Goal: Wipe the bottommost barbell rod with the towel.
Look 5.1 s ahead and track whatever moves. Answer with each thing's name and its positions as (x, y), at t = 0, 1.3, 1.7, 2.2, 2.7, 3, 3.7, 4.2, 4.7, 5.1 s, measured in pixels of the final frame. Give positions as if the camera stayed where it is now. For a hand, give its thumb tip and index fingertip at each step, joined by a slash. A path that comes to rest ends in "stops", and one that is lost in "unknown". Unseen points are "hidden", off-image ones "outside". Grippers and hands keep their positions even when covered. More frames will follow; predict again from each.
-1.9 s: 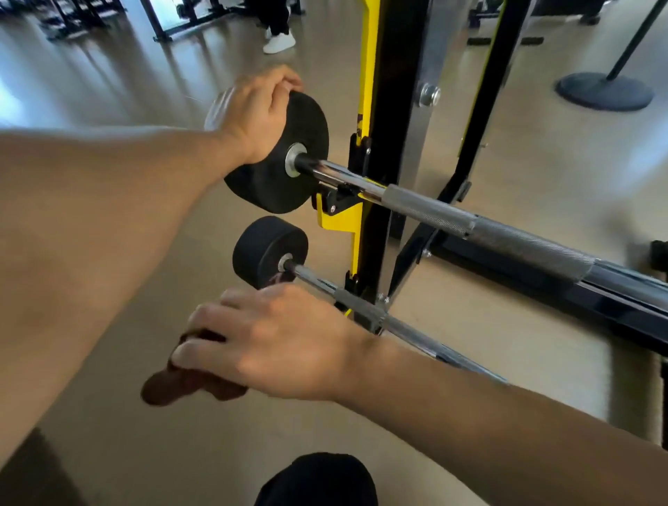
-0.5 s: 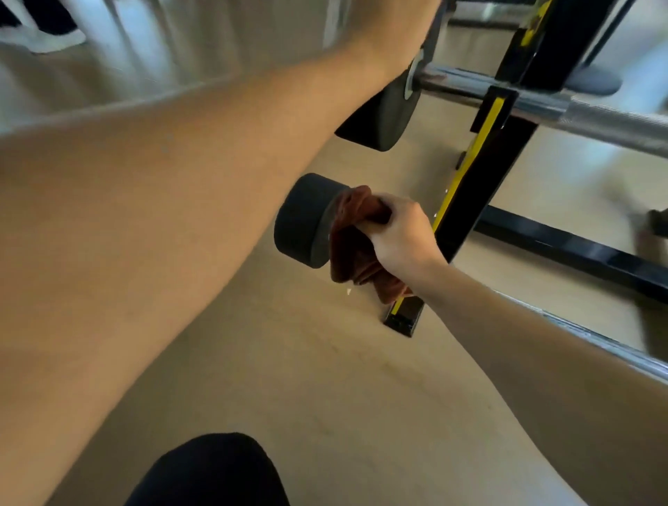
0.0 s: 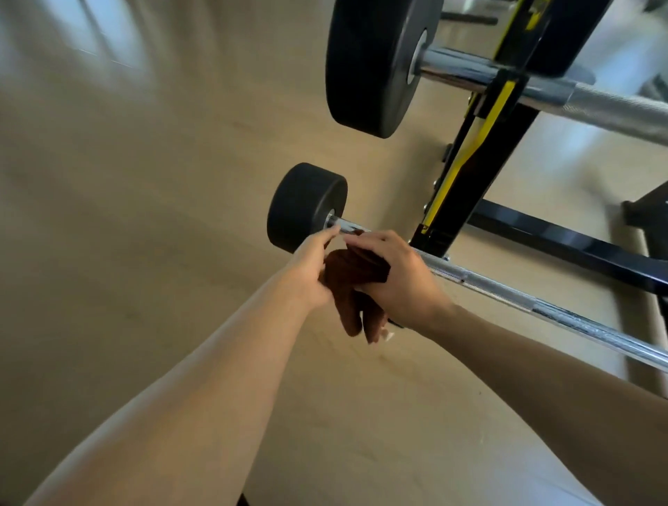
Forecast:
brown towel: (355, 284) (365, 245) (352, 260) (346, 260) (355, 261) (370, 256) (401, 280) (456, 302) (460, 275) (444, 305)
left hand: (342, 228)/(349, 251) (358, 188)/(332, 156) (324, 194)/(316, 169) (333, 179)/(330, 172) (331, 180)/(329, 172) (331, 181)/(329, 173) (354, 181)/(345, 190) (463, 259)/(461, 260) (431, 239)/(438, 212) (423, 297)/(421, 241)
right hand: (357, 282)/(345, 237) (380, 220)/(376, 206) (350, 270)/(365, 219) (337, 241)/(344, 233) (343, 236)/(347, 226) (380, 253)/(378, 240) (415, 255)/(405, 243) (456, 343)/(468, 277) (446, 297)/(469, 252) (426, 259)/(433, 257)

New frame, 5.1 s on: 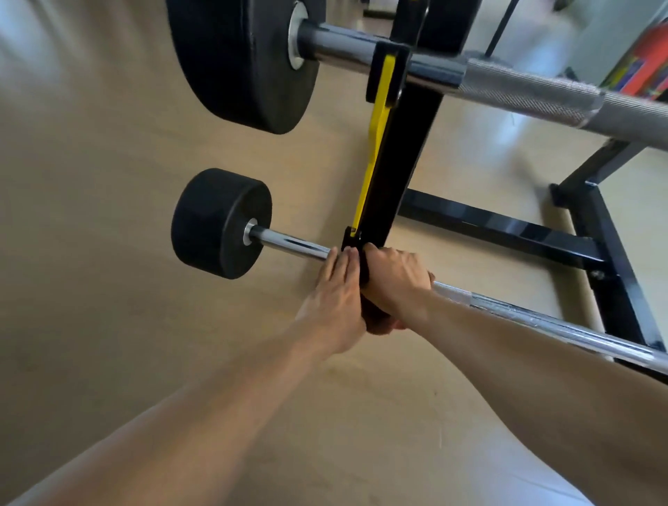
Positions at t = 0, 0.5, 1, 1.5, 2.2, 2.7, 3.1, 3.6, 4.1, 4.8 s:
brown towel: (382, 311) (383, 307) (513, 345) (610, 362) outside (503, 328) (503, 344) outside outside outside
left hand: (359, 306)/(350, 244) (363, 300)/(344, 241) (458, 333)/(499, 267) (502, 367)/(519, 286) (513, 371)/(516, 294) (423, 321)/(422, 243) (462, 325)/(484, 252) (612, 381)/(622, 313) (610, 378)/(613, 312) (611, 382)/(625, 313)
right hand: (358, 263)/(366, 259) (355, 258)/(363, 260) (511, 322)/(511, 309) (585, 350)/(608, 343) (665, 377)/outside (492, 317)/(495, 302) (496, 317)/(497, 308) outside outside outside

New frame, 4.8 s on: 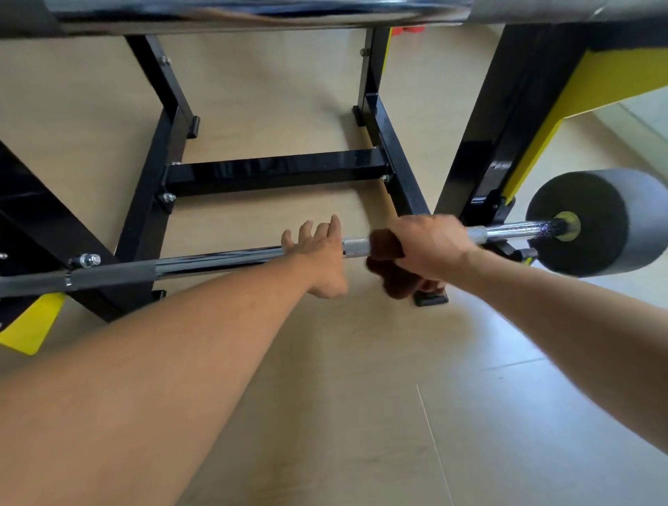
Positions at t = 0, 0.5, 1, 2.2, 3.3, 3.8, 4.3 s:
brown towel: (397, 266) (364, 255) (378, 260) (569, 218) (540, 254) (523, 237) (465, 242)
left hand: (327, 286)/(332, 215) (330, 287)/(337, 232) (344, 285)/(336, 236) (534, 172)/(521, 143) (448, 284)/(448, 226) (463, 281)/(461, 213) (434, 200)/(448, 233)
right hand: (397, 253)/(400, 241) (355, 260)/(363, 244) (380, 227)/(401, 245) (584, 211)/(578, 186) (526, 252)/(520, 241) (515, 249)/(512, 218) (461, 253)/(454, 225)

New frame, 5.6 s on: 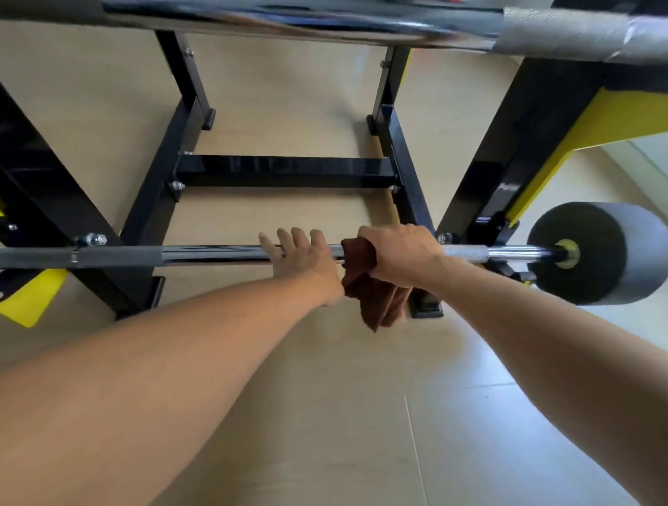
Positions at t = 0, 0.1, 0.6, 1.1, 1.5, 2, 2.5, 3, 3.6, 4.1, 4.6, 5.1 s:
brown towel: (374, 284) (405, 283) (359, 285) (352, 263) (446, 270) (371, 284) (349, 276) (424, 277) (100, 264) (170, 277) (95, 305) (168, 262)
left hand: (316, 295)/(311, 240) (316, 297)/(310, 243) (323, 309)/(313, 225) (319, 313)/(314, 226) (326, 316)/(318, 241) (319, 311)/(322, 237) (321, 308)/(320, 236) (242, 328)/(228, 248) outside (18, 307)/outside (27, 314)/outside (43, 303)/(13, 236)
right hand: (367, 265)/(366, 250) (411, 263)/(410, 250) (338, 266)/(341, 251) (350, 271)/(356, 251) (431, 265)/(446, 252) (380, 263)/(385, 252) (331, 268)/(342, 253) (410, 258)/(420, 265) (38, 265)/(38, 245) (154, 269)/(163, 257) (44, 260)/(43, 243) (156, 269)/(166, 251)

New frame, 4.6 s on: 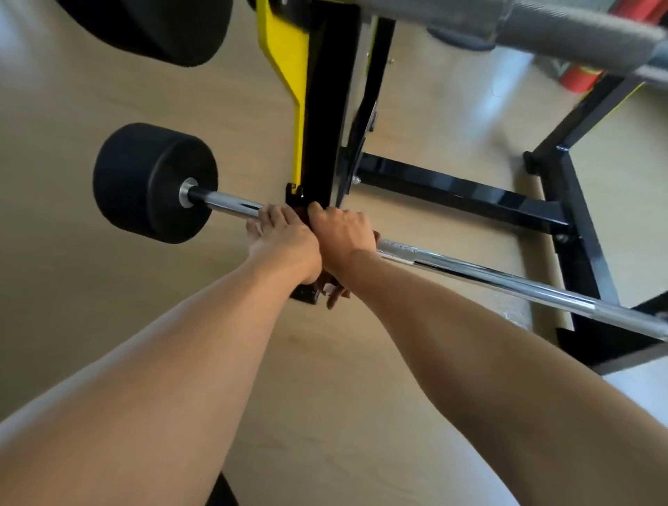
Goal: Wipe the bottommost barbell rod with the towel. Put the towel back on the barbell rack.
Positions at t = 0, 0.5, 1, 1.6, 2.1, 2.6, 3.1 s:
brown towel: (336, 280) (410, 261) (345, 256) (503, 281) outside hidden hidden
left hand: (290, 271)/(280, 203) (304, 266)/(293, 202) (307, 263)/(290, 203) (492, 261)/(474, 245) outside unknown
right hand: (312, 229)/(313, 214) (397, 265)/(409, 250) (316, 229)/(317, 216) (503, 301)/(495, 273) outside unknown

